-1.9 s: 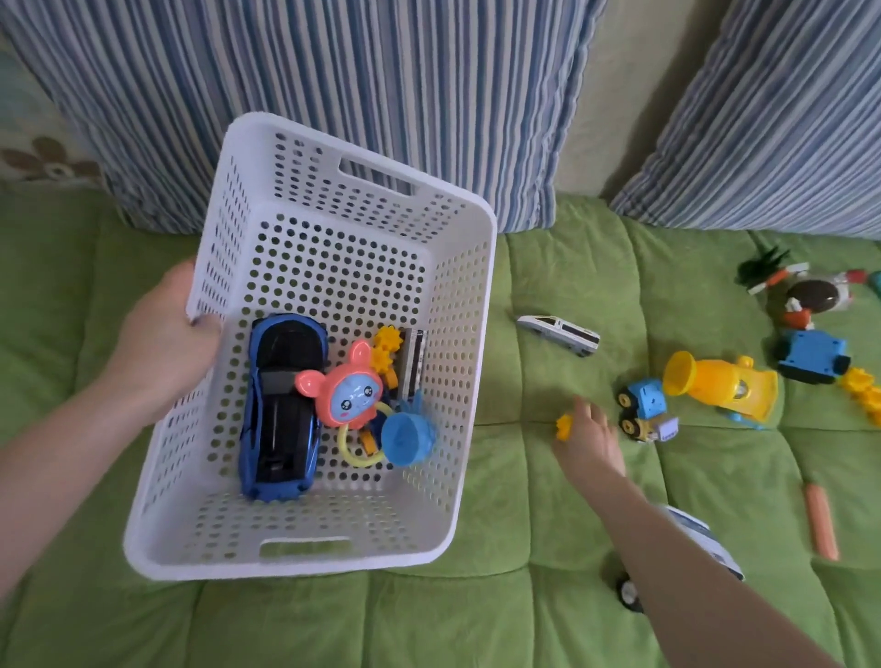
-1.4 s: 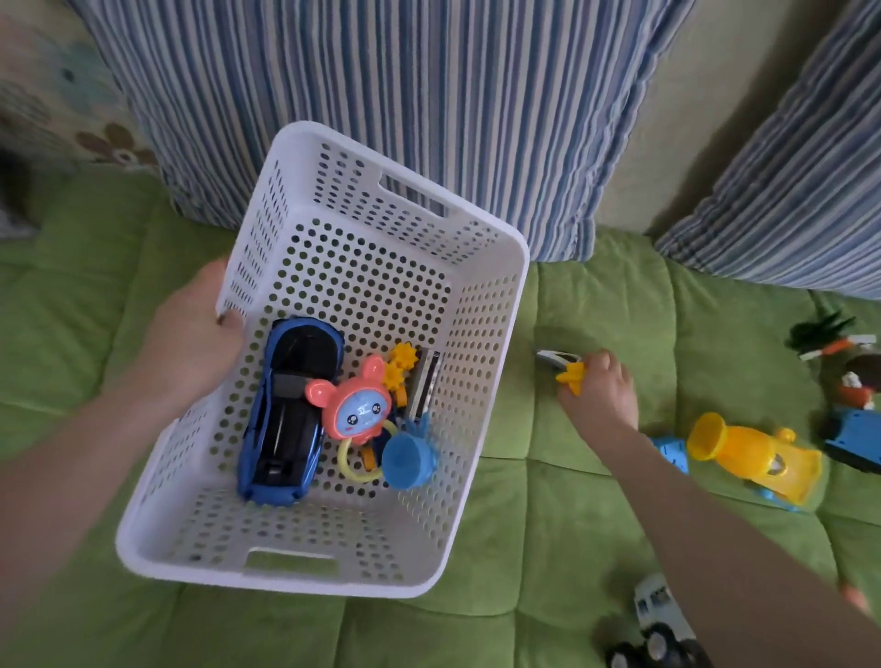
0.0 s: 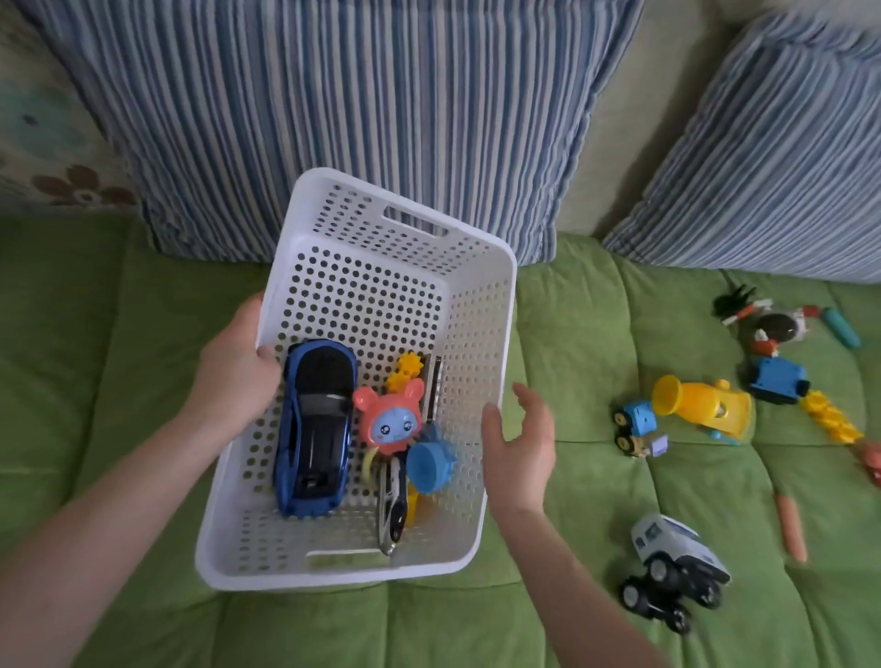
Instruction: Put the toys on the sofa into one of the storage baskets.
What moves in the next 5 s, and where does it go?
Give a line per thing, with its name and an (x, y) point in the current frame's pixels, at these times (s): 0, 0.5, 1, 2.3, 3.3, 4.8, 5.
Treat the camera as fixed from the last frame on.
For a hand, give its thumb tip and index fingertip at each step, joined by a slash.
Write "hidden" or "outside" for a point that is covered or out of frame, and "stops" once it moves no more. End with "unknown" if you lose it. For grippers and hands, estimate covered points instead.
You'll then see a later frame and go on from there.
white perforated storage basket: (361, 383) (502, 396) (560, 414) (551, 421) (565, 419) (580, 427) (579, 429)
small yellow gear piece: (410, 504) (535, 524) (605, 544) (608, 547) (619, 540) (631, 542) (630, 542)
white toy bullet train: (391, 503) (513, 525) (582, 536) (582, 537) (595, 535) (605, 536) (603, 537)
white toy truck with big black wheels: (674, 569) (674, 569) (672, 576) (623, 346) (636, 344) (654, 342) (652, 341)
small blue toy truck: (635, 417) (635, 417) (635, 417) (635, 417) (532, 364) hidden hidden
small tan and purple toy truck: (641, 445) (641, 445) (641, 445) (641, 445) (550, 393) (542, 381) (539, 382)
large yellow horn-shaped toy: (705, 405) (705, 405) (705, 405) (705, 405) (705, 405) (573, 368) (555, 363)
left hand: (269, 335)/(280, 281) (422, 328)/(442, 270) (490, 359)/(495, 313) (477, 369)/(479, 326) (501, 362)/(493, 316) (511, 365)/(513, 322) (507, 372)/(513, 317)
right hand: (488, 404)/(511, 383) (617, 457)/(605, 463) (664, 505)/(693, 512) (715, 398)/(702, 403) (686, 364)/(673, 353) (584, 409)/(579, 360) (572, 403)/(562, 355)

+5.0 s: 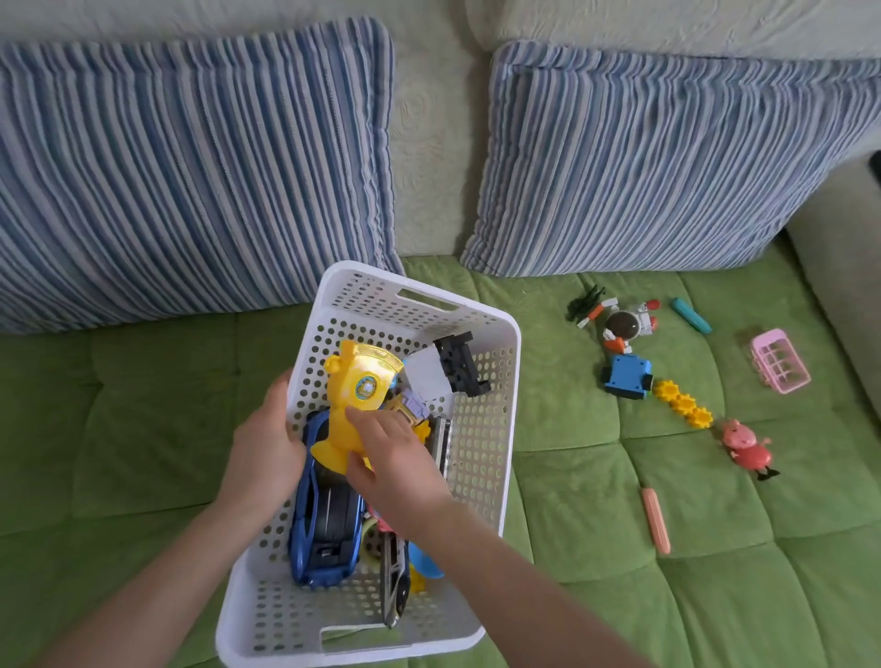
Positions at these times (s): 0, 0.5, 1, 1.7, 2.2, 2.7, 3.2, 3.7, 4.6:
white perforated storage basket: (374, 468) (370, 467) (378, 463) (543, 390) (532, 385) (547, 386) stops
small yellow gear piece: (417, 581) (411, 582) (418, 583) (598, 477) (597, 473) (608, 476) (603, 482) (601, 478) (601, 473)
white toy bullet train: (394, 578) (389, 579) (395, 579) (578, 478) (579, 476) (588, 477) (583, 482) (580, 479) (579, 475)
white toy truck with big black wheels: (445, 368) (444, 364) (456, 364) (583, 296) (578, 296) (590, 298) stops
small tan and purple toy truck: (407, 408) (410, 401) (415, 397) (523, 334) (521, 335) (530, 335) stops
large yellow horn-shaped toy: (354, 402) (365, 405) (374, 402) (518, 341) (515, 340) (526, 340) (528, 332) stops
blue and black toy locomotive: (628, 376) (628, 376) (628, 376) (628, 376) (627, 373) (580, 376) (595, 378) stops
orange toy sausage: (657, 521) (657, 521) (657, 521) (657, 521) (657, 521) (657, 521) (649, 507) (667, 384) (534, 381)
yellow three-gear strip: (684, 404) (684, 404) (684, 404) (684, 404) (684, 404) (684, 404) (684, 404) (681, 405) (563, 348)
left hand: (287, 422)/(297, 364) (284, 422)/(288, 365) (289, 411)/(301, 354) (457, 365)/(451, 318) (457, 360)/(452, 318) (472, 362)/(463, 312) (472, 363)/(460, 310) (466, 357)/(457, 311) (469, 357)/(459, 310)
right hand: (355, 444)/(350, 396) (501, 447)/(517, 414) (507, 469)/(506, 457) (636, 375)/(620, 374) (627, 383)/(632, 389) (608, 401)/(606, 385) (640, 510)/(649, 524) (663, 397)/(666, 387) (653, 320)/(645, 311)

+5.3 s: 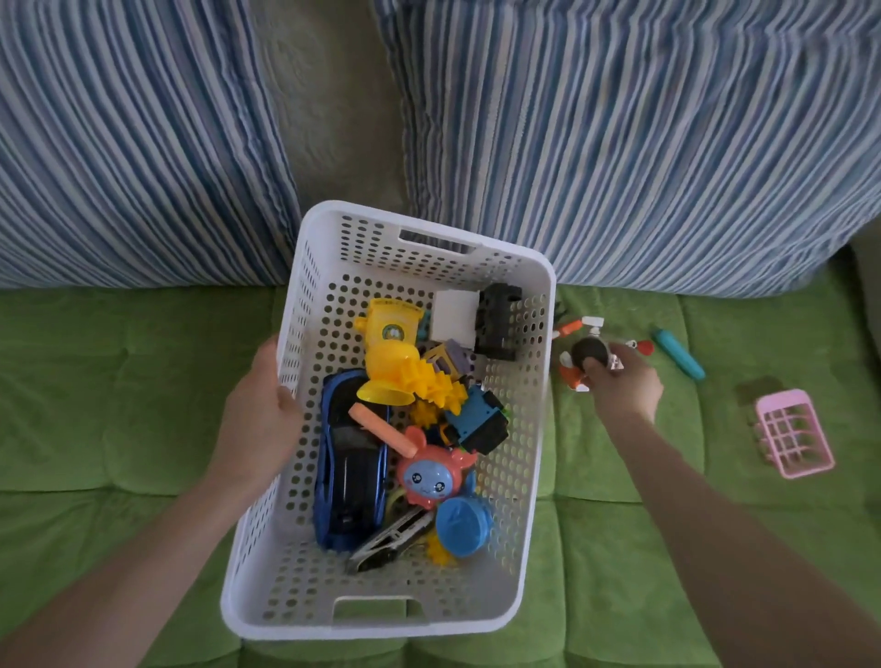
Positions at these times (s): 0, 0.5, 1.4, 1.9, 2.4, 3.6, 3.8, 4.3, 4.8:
white perforated storage basket: (396, 424) (397, 438) (400, 412) (394, 417) (402, 435) (583, 493) (578, 487) (596, 490) (584, 484)
small yellow gear piece: (439, 550) (443, 564) (422, 533) (431, 540) (434, 568) (646, 631) (648, 625) (664, 627) (658, 613)
white toy bullet train: (390, 539) (393, 551) (379, 525) (383, 530) (388, 557) (591, 618) (596, 615) (613, 617) (608, 604)
white toy truck with big black wheels: (475, 320) (480, 321) (473, 313) (475, 314) (485, 306) (661, 371) (660, 367) stops
small tan and purple toy truck: (447, 361) (453, 364) (428, 352) (431, 355) (439, 364) (612, 417) (613, 411) (626, 411) (614, 406)
large yellow horn-shaped toy: (390, 350) (393, 356) (380, 344) (382, 346) (382, 363) (561, 412) (564, 409) (574, 407) (566, 404)
blue and black toy locomotive: (476, 420) (483, 427) (468, 416) (472, 420) (475, 441) (675, 491) (672, 487) (686, 489) (676, 482)
orange toy sausage: (383, 430) (385, 439) (371, 420) (375, 422) (374, 444) (575, 501) (578, 497) (591, 497) (580, 486)
yellow three-gear strip: (435, 386) (438, 390) (414, 384) (415, 382) (421, 398) (606, 448) (607, 446) (621, 447) (607, 439)
white and orange astronaut toy: (596, 355) (587, 352) (457, 359) (461, 359) (457, 370) (648, 420) (646, 415) stops
dark green toy helicopter: hidden hidden hidden (586, 327) (385, 327) (574, 351) (579, 350) stops
pink pig figure: (724, 546) (724, 546) (724, 546) (724, 546) (724, 546) (724, 546) (715, 527) (752, 396) (535, 361)
left hand: (290, 378)/(294, 325) (295, 385)/(305, 337) (288, 374)/(301, 317) (288, 376)/(298, 322) (294, 391)/(311, 331) (476, 452)/(470, 394) (480, 459)/(471, 390) (500, 458)/(491, 403) (488, 442)/(483, 393)
right hand: (595, 360)/(610, 342) (586, 395)/(606, 348) unknown

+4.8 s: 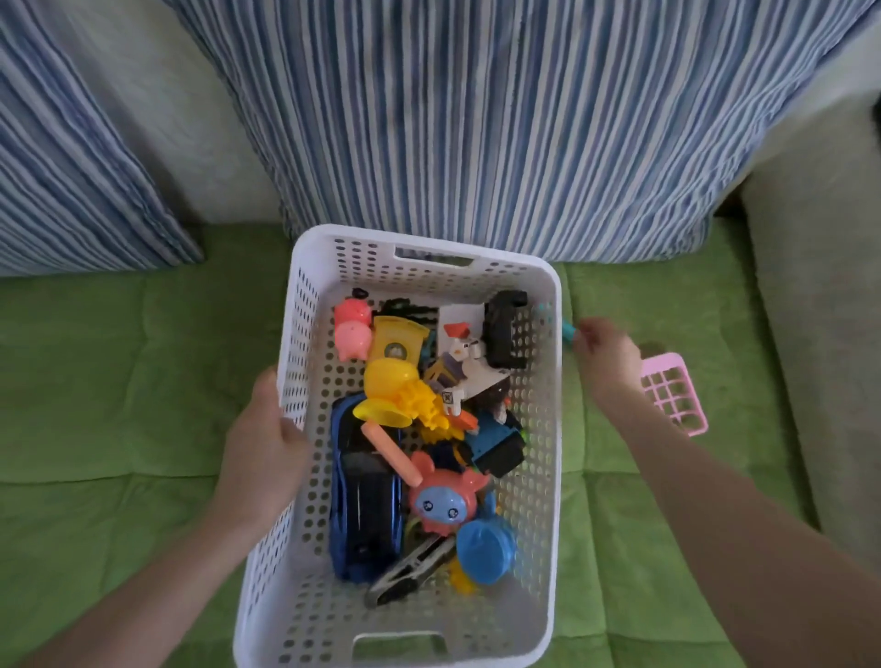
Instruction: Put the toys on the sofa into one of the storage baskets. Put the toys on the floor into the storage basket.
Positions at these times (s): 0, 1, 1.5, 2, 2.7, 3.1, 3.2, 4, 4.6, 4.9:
white perforated storage basket: (406, 452) (401, 447) (404, 452) (406, 457) (391, 460) (203, 563) (129, 593) hidden hidden hidden
small yellow gear piece: (461, 577) (461, 571) (453, 582) (450, 593) (446, 608) outside outside hidden hidden hidden
white toy bullet train: (410, 570) (409, 561) (401, 570) (375, 594) (392, 593) outside outside hidden hidden hidden
white toy truck with big black wheels: (486, 328) (484, 324) (479, 327) (468, 335) (467, 335) (309, 385) (247, 400) hidden hidden hidden
small tan and purple toy truck: (443, 372) (439, 371) (438, 371) (428, 382) (426, 384) hidden hidden hidden hidden hidden
large yellow horn-shaped toy: (392, 372) (390, 367) (386, 370) (376, 375) (374, 374) (189, 480) (111, 509) hidden hidden hidden
blue and black toy locomotive: (493, 445) (490, 442) (488, 445) (478, 454) (480, 459) (343, 537) (284, 566) hidden hidden hidden
orange toy sausage: (391, 453) (391, 448) (386, 452) (385, 462) (384, 477) (219, 597) (144, 641) hidden hidden hidden
yellow three-gear strip: (427, 405) (422, 403) (421, 403) (417, 411) (409, 417) (241, 513) (167, 540) hidden hidden hidden
white and orange astronaut toy: (475, 377) (469, 375) (467, 377) (463, 382) (461, 386) (292, 453) (231, 474) hidden hidden hidden
dark green toy helicopter: (406, 309) (407, 308) (400, 310) (381, 315) (383, 322) (200, 407) (120, 426) hidden hidden hidden
pink pig figure: (352, 328) (345, 335) (333, 338) (316, 347) (314, 355) (107, 470) (10, 501) hidden hidden hidden
teal toy stick: (570, 332) (619, 382) (570, 324) (367, 431) (317, 528) outside outside outside hidden hidden
small pink toy basket: (672, 394) (666, 404) (559, 337) (325, 458) (340, 451) (132, 594) (38, 640) hidden hidden hidden
left hand: (294, 411)/(298, 363) (289, 404)/(299, 368) (294, 409)/(302, 373) (292, 415)/(301, 384) (276, 425)/(281, 378) (51, 586)/(71, 532) outside unknown
right hand: (583, 333)/(578, 321) (641, 404)/(644, 390) (556, 334)/(567, 334) (326, 467)/(333, 458) (524, 480)/(514, 461) (393, 565)/(372, 558) (342, 591)/(315, 572) unknown

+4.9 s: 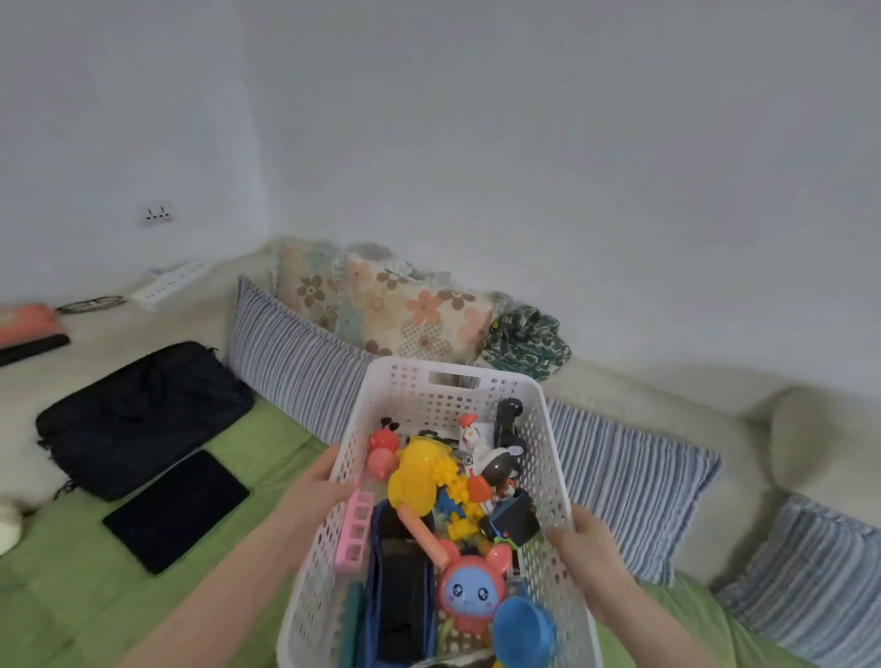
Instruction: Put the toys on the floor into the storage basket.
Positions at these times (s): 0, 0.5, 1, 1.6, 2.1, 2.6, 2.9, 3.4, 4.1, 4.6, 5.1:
white perforated storage basket: (443, 523) (425, 458) (438, 432) outside hidden hidden hidden hidden hidden hidden hidden
white toy truck with big black wheels: (504, 424) (489, 378) (550, 400) outside hidden hidden hidden hidden hidden hidden hidden
large yellow horn-shaped toy: (417, 477) (410, 418) (453, 394) outside hidden hidden hidden hidden hidden hidden hidden
blue and black toy locomotive: (511, 519) (494, 456) (510, 470) outside hidden hidden hidden hidden hidden hidden hidden
orange toy sausage: (423, 537) (412, 466) (433, 434) outside hidden hidden hidden hidden hidden hidden hidden
yellow three-gear strip: (453, 482) (442, 423) (474, 410) outside hidden hidden hidden hidden hidden hidden hidden
white and orange astronaut toy: (489, 457) (477, 405) (516, 415) outside hidden hidden hidden hidden hidden hidden hidden
pink pig figure: (383, 452) (381, 397) (445, 367) (698, 647) hidden hidden hidden hidden hidden hidden hidden
teal toy stick: (351, 624) (346, 529) (358, 448) (482, 651) outside hidden hidden hidden hidden hidden hidden
small pink toy basket: (354, 532) (352, 455) (393, 401) (572, 618) outside hidden hidden hidden hidden hidden hidden
left hand: (365, 491)/(375, 446) (364, 428)/(376, 392) (408, 370)/(434, 344) (627, 582)/(714, 582) unknown
right hand: (551, 538)/(538, 534) (525, 465)/(509, 447) (533, 494)/(526, 482) outside unknown

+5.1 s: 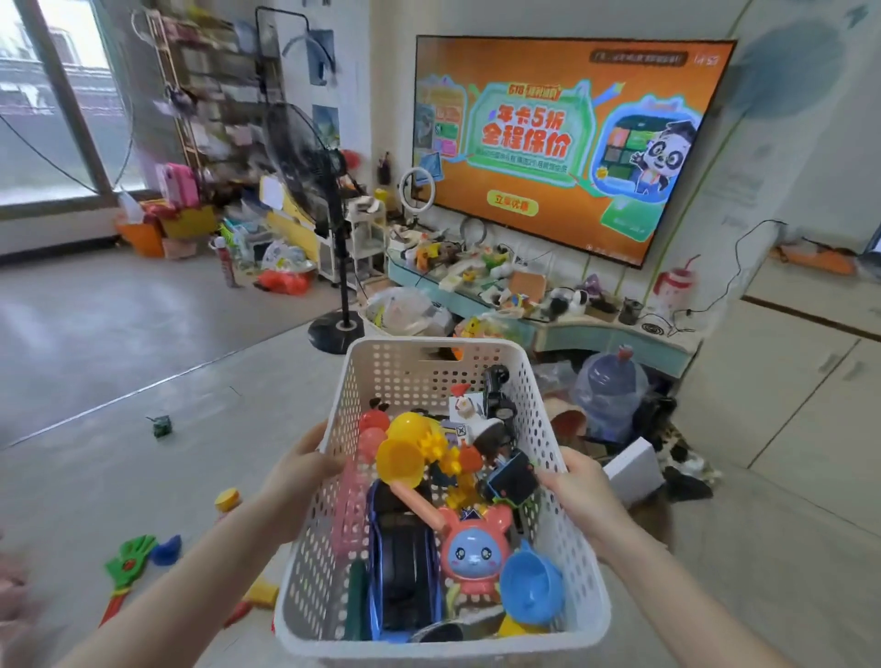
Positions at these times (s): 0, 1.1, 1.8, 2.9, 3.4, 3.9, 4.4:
white perforated storage basket: (440, 503) (270, 517) outside outside outside stops
small yellow gear piece: (518, 628) (376, 489) outside outside stops
white toy bullet train: (458, 627) (360, 531) outside outside stops
white toy truck with big black wheels: (493, 395) (211, 437) outside outside outside outside outside
large yellow horn-shaped toy: (406, 449) (206, 530) outside outside outside outside outside
blue and black toy locomotive: (508, 479) (287, 457) outside outside outside outside outside
orange toy sausage: (417, 505) (264, 537) outside outside outside outside outside
yellow three-gear strip: (439, 450) (235, 503) outside outside outside outside outside
white and orange astronaut toy: (478, 428) (232, 462) outside outside outside outside outside
dark green toy helicopter: hidden (180, 499) outside outside outside outside outside
pink pig figure: (373, 432) (159, 561) outside outside outside outside outside
teal toy stick: (357, 599) (317, 607) outside outside stops
small pink toy basket: (347, 507) (230, 604) outside outside outside outside outside
left hand: (343, 471)/(352, 427) (203, 589)/(138, 588) outside outside outside outside outside
right hand: (537, 470)/(522, 454) (298, 436)/(280, 440) (271, 661)/outside outside outside outside outside

